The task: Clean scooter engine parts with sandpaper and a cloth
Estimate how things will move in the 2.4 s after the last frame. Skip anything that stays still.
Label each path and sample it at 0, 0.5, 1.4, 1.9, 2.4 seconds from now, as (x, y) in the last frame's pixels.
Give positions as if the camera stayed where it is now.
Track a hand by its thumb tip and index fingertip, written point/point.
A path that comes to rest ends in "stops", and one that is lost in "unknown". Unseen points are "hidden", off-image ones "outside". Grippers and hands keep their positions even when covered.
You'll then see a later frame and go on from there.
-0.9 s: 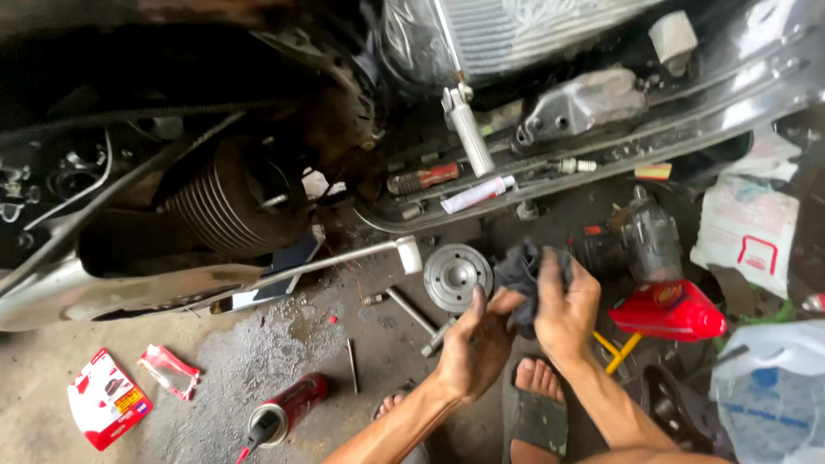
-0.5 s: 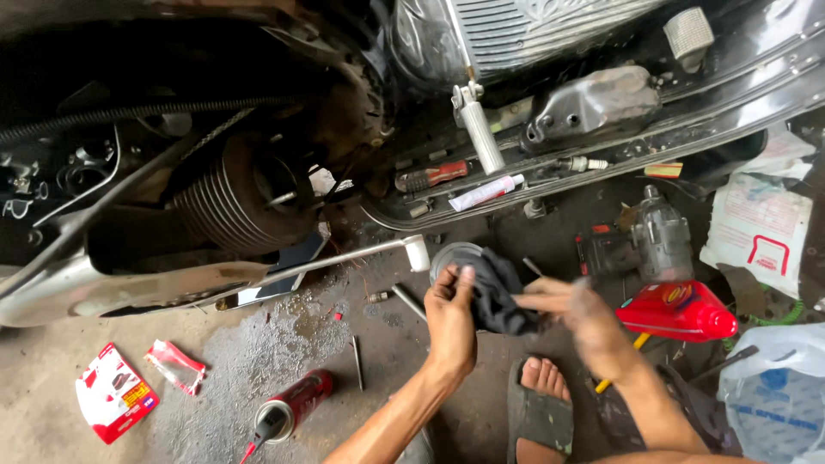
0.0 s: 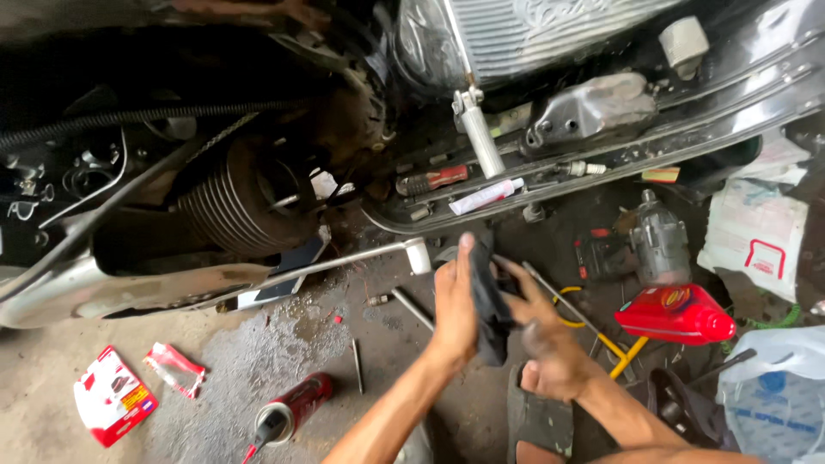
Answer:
dark gray cloth: (490, 299) (539, 275) (514, 245) (484, 259) (501, 255)
left hand: (465, 242)/(491, 285) (477, 258)/(463, 302) (510, 297)/(511, 311) (498, 272)/(491, 296) (485, 247)/(488, 288)
right hand: (525, 345)/(475, 292) (585, 255)/(587, 274) (525, 337)/(508, 280) (540, 321)/(507, 278) (527, 334)/(509, 267)

